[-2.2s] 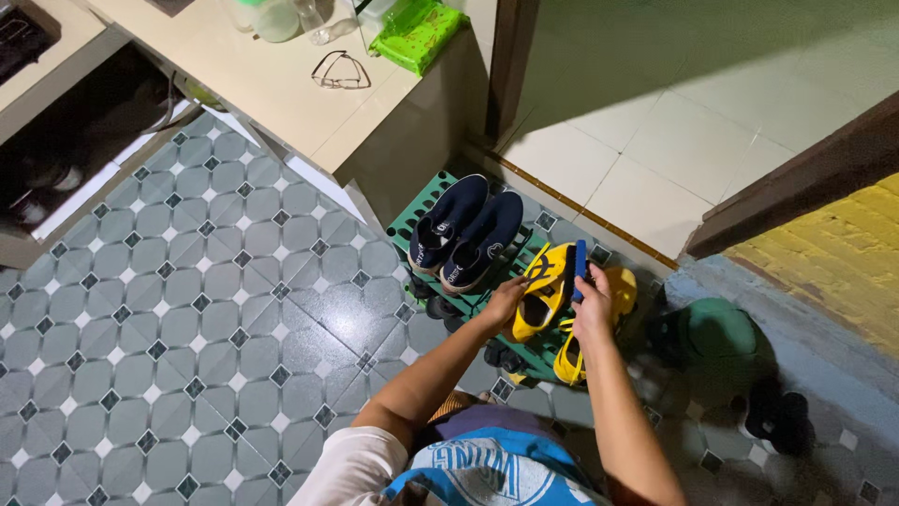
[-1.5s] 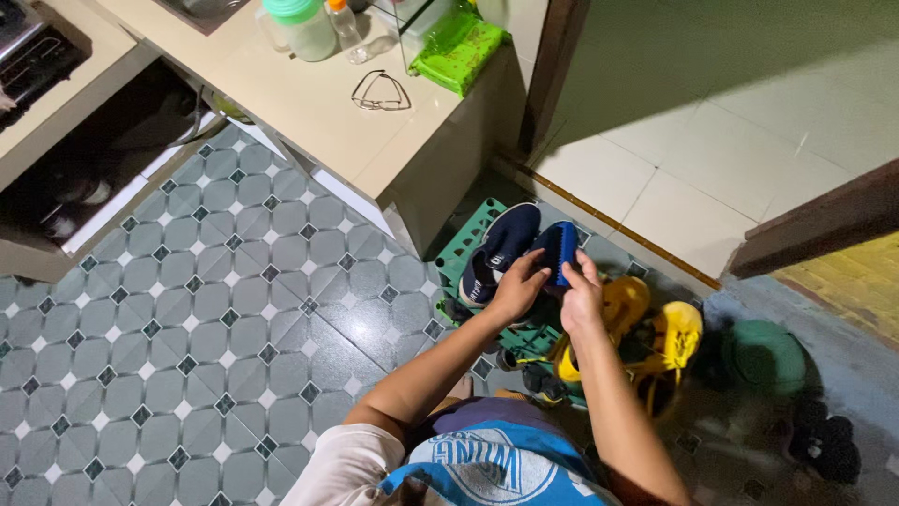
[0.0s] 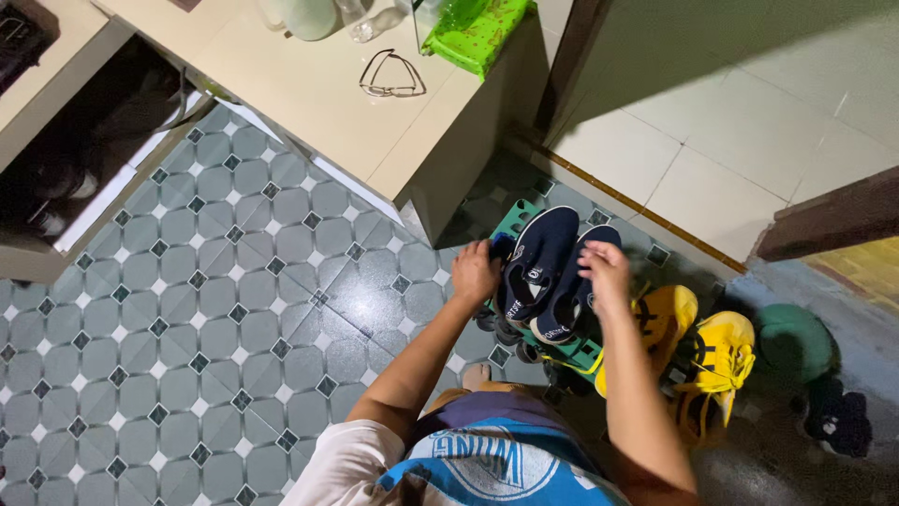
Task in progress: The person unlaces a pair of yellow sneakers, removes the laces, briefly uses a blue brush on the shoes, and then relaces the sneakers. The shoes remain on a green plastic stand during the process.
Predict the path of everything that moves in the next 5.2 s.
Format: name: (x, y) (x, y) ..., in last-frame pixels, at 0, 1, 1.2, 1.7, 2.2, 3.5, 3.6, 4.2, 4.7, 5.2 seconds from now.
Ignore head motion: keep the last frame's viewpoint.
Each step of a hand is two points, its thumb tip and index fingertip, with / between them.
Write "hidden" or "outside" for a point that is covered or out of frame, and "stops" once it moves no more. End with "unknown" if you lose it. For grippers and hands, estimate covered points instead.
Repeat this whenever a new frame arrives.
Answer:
yellow shoelace: hidden hidden hidden hidden hidden (636, 325) (636, 326) (635, 317) (638, 303) (697, 291)
left hand: (499, 260)/(487, 238) (625, 316)/(623, 307) (628, 309)/(621, 299) (616, 299)/(613, 281) (620, 309)/(603, 290) (632, 317)/(622, 305) (634, 316)/(622, 304) (625, 316)/(616, 311) (632, 306)/(626, 297) (643, 301)/(638, 295)
right hand: (588, 253)/(587, 245) (627, 315)/(626, 309) (622, 312)/(621, 306) (616, 311)/(615, 301) (625, 298)/(620, 302) (637, 290)/(630, 291) (636, 290)/(630, 291) (644, 290)/(638, 291) (652, 283)/(650, 280) (756, 283)/(756, 280)

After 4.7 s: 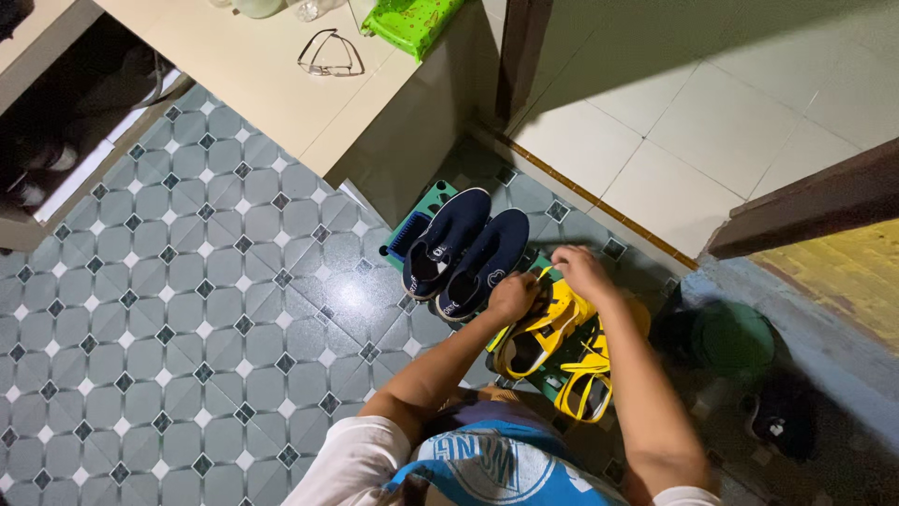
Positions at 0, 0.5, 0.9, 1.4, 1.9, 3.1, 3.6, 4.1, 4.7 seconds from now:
yellow sneaker: (541, 327) (548, 320) (554, 320) (567, 348) (567, 348) (567, 348) (567, 348) (563, 323) (550, 319)
yellow shoelace: (544, 284) (594, 272) (621, 275) (633, 310) (650, 304) (644, 300) (614, 294) (586, 311) (572, 302)
left hand: (538, 286)/(536, 278) (544, 281)/(543, 276) (557, 275)/(552, 273) (640, 315)/(636, 302) (603, 302)/(595, 296) (583, 284)/(580, 278) (616, 310)/(612, 288) (568, 317)/(565, 293) (557, 317)/(563, 303)
right hand: (556, 264)/(555, 261) (648, 264)/(648, 262) (697, 286)/(695, 281) (636, 313)/(636, 296) (732, 317)/(727, 313) (717, 322)/(715, 319) (614, 310)/(617, 298) (612, 305)/(612, 303) (585, 300)/(587, 298)

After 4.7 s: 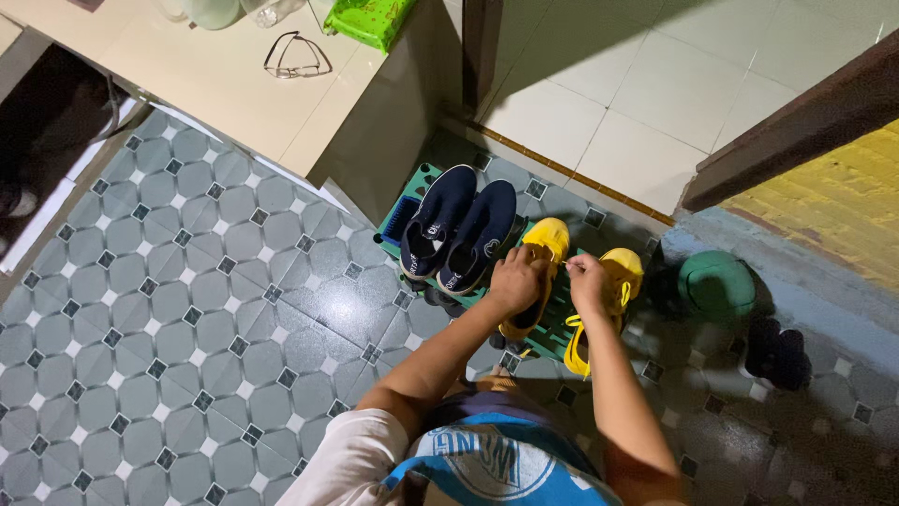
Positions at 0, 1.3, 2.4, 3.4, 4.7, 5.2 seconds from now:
yellow shoelace: (555, 264) (546, 264) (541, 259) (546, 277) (531, 271) (532, 269)
right hand: (567, 262)/(569, 260) (556, 263)/(558, 263) (540, 275)/(548, 248) (557, 260)/(557, 258) (545, 268)/(544, 269) (544, 268)/(545, 268)

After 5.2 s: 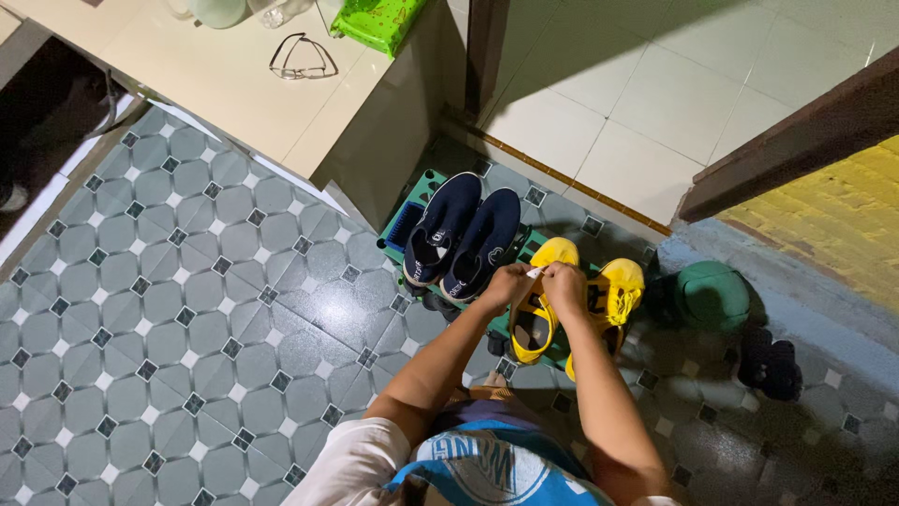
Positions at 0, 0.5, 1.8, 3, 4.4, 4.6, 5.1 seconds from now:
yellow shoelace: (535, 274) (545, 278) (545, 276) (556, 274) (522, 213) (522, 218) (527, 219)
left hand: (533, 275)/(538, 273) (544, 281)/(542, 274) (546, 280)/(543, 262) (544, 266)/(538, 261) (507, 207)/(499, 208) (542, 258)/(533, 256) (545, 261)/(536, 256)
right hand: (548, 273)/(548, 273) (554, 274)/(554, 277) (546, 263)/(549, 263) (559, 248)/(560, 234) (562, 272)/(572, 245) stops

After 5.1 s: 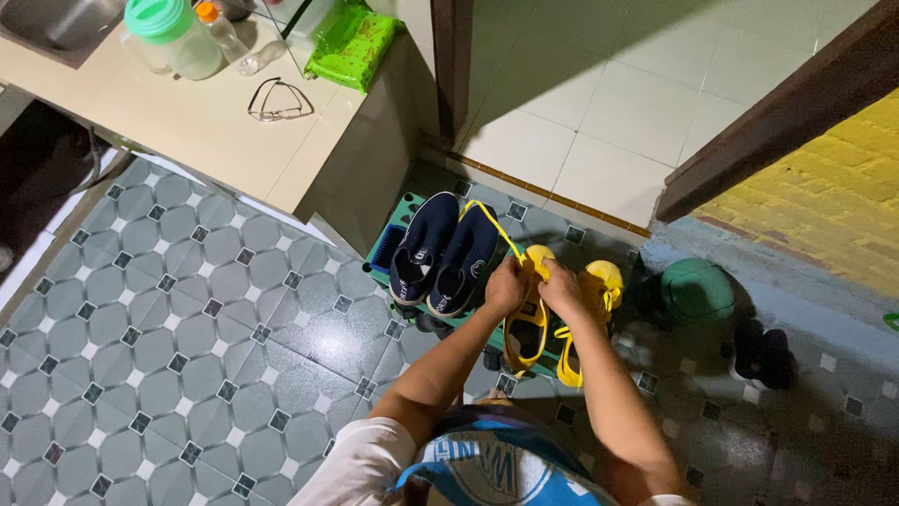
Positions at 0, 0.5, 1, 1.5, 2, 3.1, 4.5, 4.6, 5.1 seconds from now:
yellow shoelace: (503, 233) (491, 229) (476, 211) (507, 218) (572, 253) (583, 247) (538, 268) (537, 268) (527, 267)
left hand: (525, 272)/(516, 268) (499, 236)/(494, 240) (482, 212)/(480, 217) (515, 208)/(511, 200) (579, 193)/(581, 185) (579, 208)/(583, 192) (518, 269)/(509, 269) (514, 267)/(506, 268) (503, 259)/(495, 259)
right hand: (541, 283)/(546, 259) (542, 285)/(547, 259) (547, 288)/(551, 263) (568, 270)/(578, 261) (605, 230)/(610, 213) (611, 226)/(610, 212) (538, 289)/(550, 272) stops

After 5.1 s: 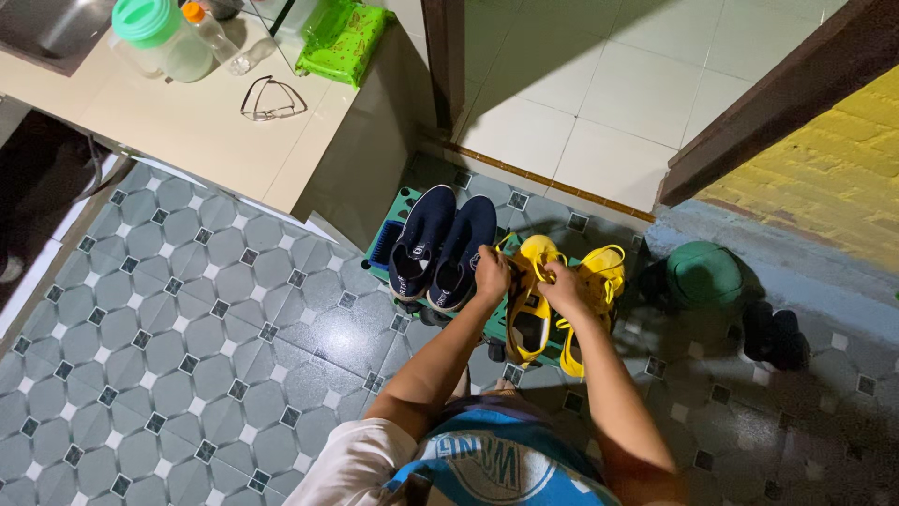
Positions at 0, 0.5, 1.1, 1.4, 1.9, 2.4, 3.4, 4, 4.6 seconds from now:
yellow sneaker: (531, 298) (540, 322) (540, 322) (540, 322) (540, 322) (540, 322) (533, 297) stops
yellow shoelace: (527, 257) (543, 248) (583, 240) (597, 220) (616, 223) (620, 221) (539, 255) (532, 260) (524, 259)
left hand: (502, 250)/(494, 250) (534, 228)/(531, 221) (588, 186)/(592, 177) (610, 181)/(617, 170) (642, 190)/(644, 173) (652, 185)/(656, 159) (529, 268)/(519, 264) (516, 261)/(509, 262) (500, 255)/(494, 257)
right hand: (540, 284)/(547, 266) (559, 252)/(560, 246) (628, 195)/(629, 178) (646, 184)/(648, 165) (663, 184)/(669, 162) (633, 205)/(624, 198) (552, 254)/(552, 243) (537, 281)/(556, 252) (540, 282)/(554, 261)

